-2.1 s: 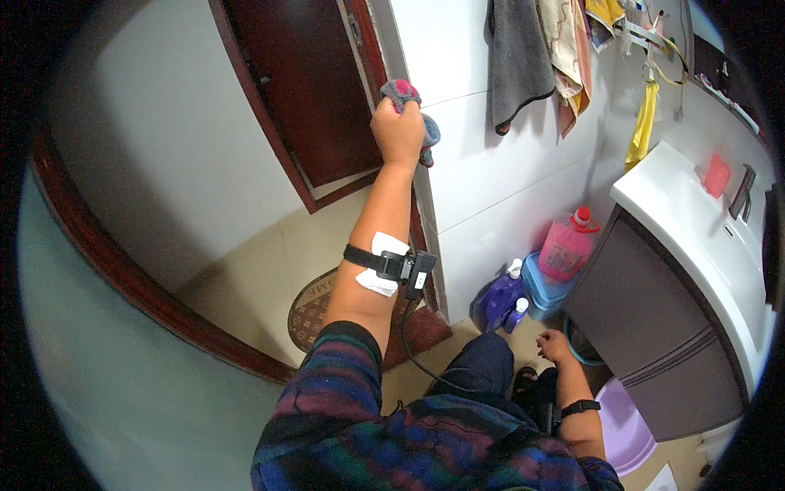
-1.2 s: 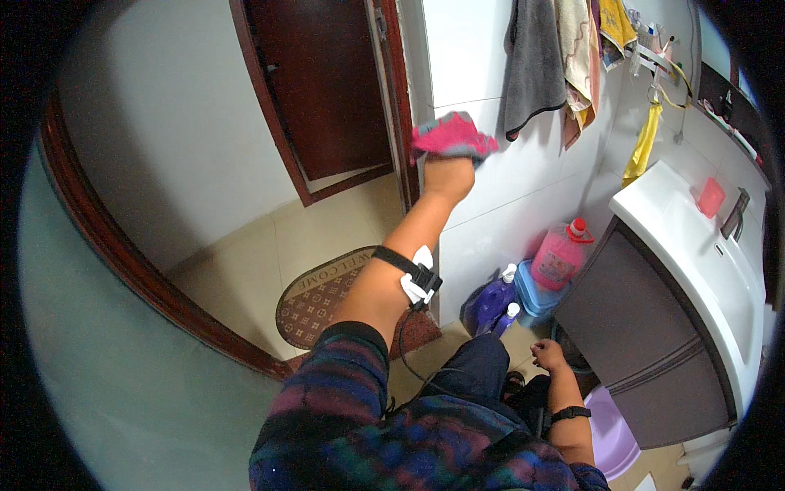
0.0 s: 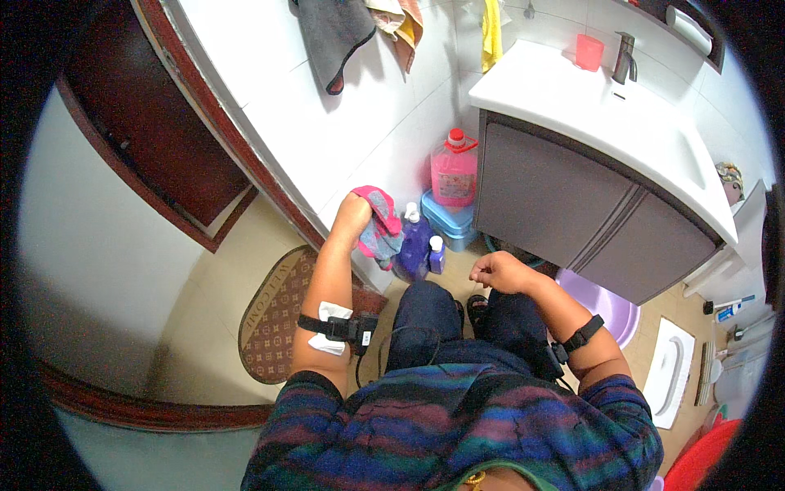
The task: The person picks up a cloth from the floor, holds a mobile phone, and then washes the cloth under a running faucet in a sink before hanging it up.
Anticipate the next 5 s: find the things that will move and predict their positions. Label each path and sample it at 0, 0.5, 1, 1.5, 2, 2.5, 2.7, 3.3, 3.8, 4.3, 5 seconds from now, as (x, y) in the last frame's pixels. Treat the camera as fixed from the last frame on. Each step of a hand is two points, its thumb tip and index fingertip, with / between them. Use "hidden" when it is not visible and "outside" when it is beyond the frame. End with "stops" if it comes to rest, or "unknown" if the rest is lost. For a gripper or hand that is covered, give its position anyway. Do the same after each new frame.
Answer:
pink and grey cloth: (379, 227) (379, 261) (394, 246) (413, 263) (466, 275) (459, 257) (449, 257) (414, 285) (414, 288) (404, 285) (417, 347)
mobile phone: hidden hidden hidden (478, 245) (489, 207) (478, 188) (460, 193) (390, 200) (395, 205) (467, 240) (518, 317)
left hand: (379, 196)/(389, 203) (384, 218)/(373, 220) (386, 208)/(386, 212) (448, 220)/(444, 214) (496, 238)/(462, 205) (489, 231)/(454, 182) (476, 227)/(451, 180) (371, 228)/(422, 187) (378, 240)/(428, 195) (453, 274)/(455, 215) (469, 353)/(463, 345)
right hand: (474, 279)/(473, 278) (484, 355)/(488, 349) (476, 369)/(467, 359) (500, 215)/(504, 227) (507, 168)/(508, 186) (495, 170)/(485, 160) (500, 171)/(496, 151) (495, 186)/(489, 180) (487, 193)/(481, 187) (474, 239)/(476, 253) (534, 327)/(542, 319)

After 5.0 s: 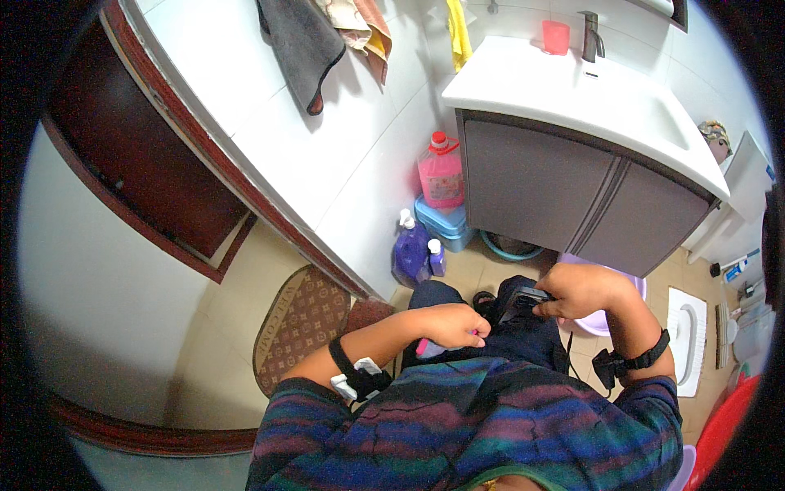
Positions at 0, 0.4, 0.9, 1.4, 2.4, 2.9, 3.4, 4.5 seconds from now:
pink and grey cloth: (429, 349) (412, 354) hidden hidden (426, 129) (434, 141) hidden (462, 162)
mobile phone: (522, 306) (520, 311) (504, 337) hidden hidden hidden hidden hidden
pink plastic stool: hidden hidden hidden hidden hidden (492, 455) (502, 469) hidden
left hand: (481, 348)/(474, 341) (460, 362)/(457, 355) (465, 350)/(465, 343) (466, 345)/(464, 336) (460, 111)/(452, 71) (448, 96)/(428, 99) (656, 266)/(641, 265) (499, 156)/(452, 131)
right hand: (539, 313)/(547, 304) (533, 323)/(544, 313) (527, 350)/(526, 338) (481, 375)/(479, 360) (516, 458)/(511, 448) (464, 457)/(466, 447) (479, 480)/(492, 453) (663, 333)/(657, 333)

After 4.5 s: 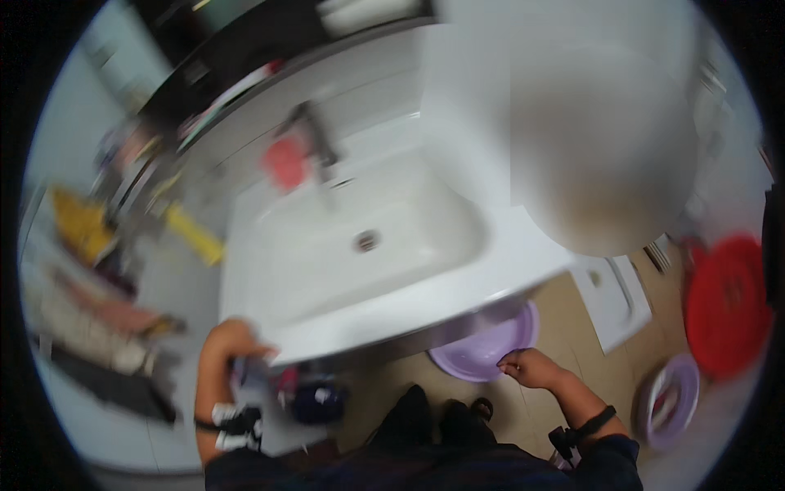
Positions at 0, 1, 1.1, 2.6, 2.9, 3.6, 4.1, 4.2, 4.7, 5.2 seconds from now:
pink and grey cloth: (260, 372) (223, 333) (226, 325) (218, 322) (193, 260) (225, 299) (224, 239) (276, 227) (325, 220) (273, 209)
left hand: (277, 356)/(248, 348) (216, 336)/(211, 328) (216, 330)/(212, 322) (214, 321)/(214, 322) (191, 280)/(190, 274) (211, 285)/(209, 285) (198, 234)/(213, 242) (253, 219)/(263, 233) (285, 180)/(302, 179) (255, 231)/(259, 231)
right hand: (510, 375)/(508, 373) (393, 309)/(384, 307) (395, 308)/(386, 306) (407, 317)/(398, 315) (410, 316)/(403, 315) (406, 318)/(400, 317) (388, 315)/(389, 311) (387, 310)/(387, 304) (345, 246)/(352, 198) (275, 190)/(273, 190)

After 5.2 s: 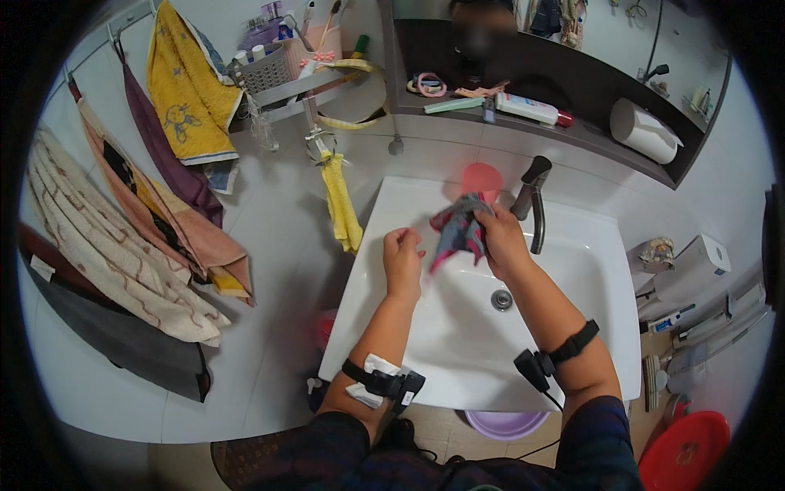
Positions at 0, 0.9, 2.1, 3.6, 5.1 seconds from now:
pink and grey cloth: (460, 228) (413, 149) (429, 124) (458, 281) (513, 275)
left hand: (414, 231)/(410, 229) (409, 240)/(406, 236) (401, 239)/(400, 236) (420, 226)/(424, 217) (499, 252)/(516, 254)
right hand: (478, 214)/(468, 207) (402, 169)/(400, 157) (422, 133)/(416, 126) (468, 252)/(469, 261) (525, 189)/(536, 169)

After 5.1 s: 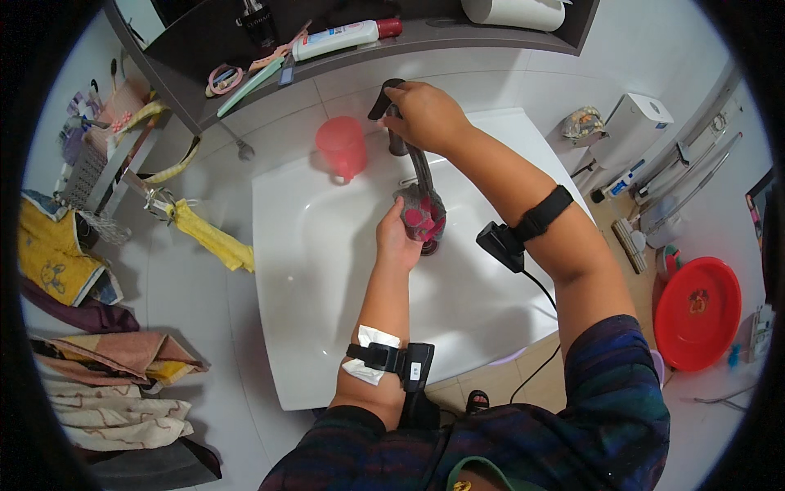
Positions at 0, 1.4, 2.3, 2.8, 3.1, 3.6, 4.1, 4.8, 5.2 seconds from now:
pink and grey cloth: (423, 216) (432, 217) (426, 251) (404, 221) (418, 217) (420, 230) (420, 230) (420, 229) (412, 241)
left hand: (397, 199)/(417, 193) (412, 200)/(429, 193) (400, 197)/(416, 197) (374, 200)/(385, 199) (387, 199)/(398, 207) (398, 205)/(412, 205) (404, 205)/(424, 209) (400, 203)/(400, 201) (402, 209)/(415, 206)
right hand: (388, 124)/(393, 96) (385, 111)/(384, 102) (401, 224)/(401, 220) (417, 202)/(415, 220) (421, 190)/(419, 203) (413, 199)/(421, 207) (411, 209)/(421, 216) (416, 209)/(418, 224) (399, 234)/(407, 238)

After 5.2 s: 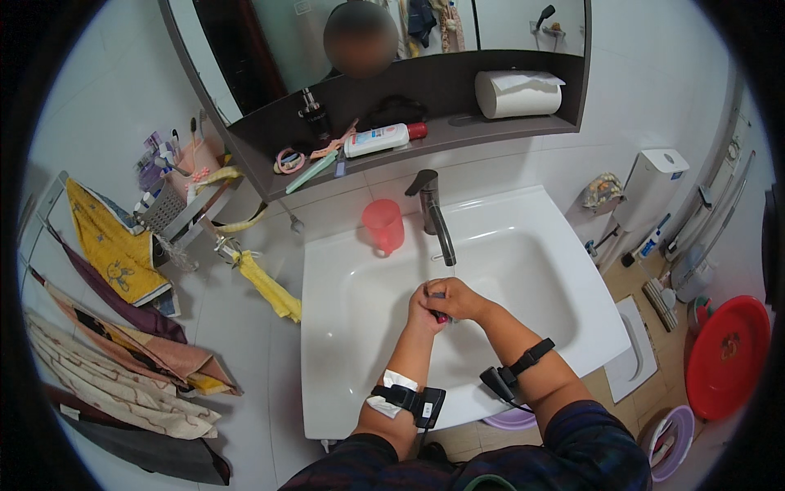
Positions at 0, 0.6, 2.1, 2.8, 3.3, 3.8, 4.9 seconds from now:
pink and grey cloth: (438, 308) (446, 299) (445, 291) (444, 294) (464, 283) (457, 286) (450, 298)
right hand: (426, 301)/(433, 305) (448, 279)/(450, 284) (456, 280)/(452, 273) (450, 278)/(451, 279) (466, 254)/(458, 263) (468, 262)/(461, 264) (445, 287)/(449, 286)

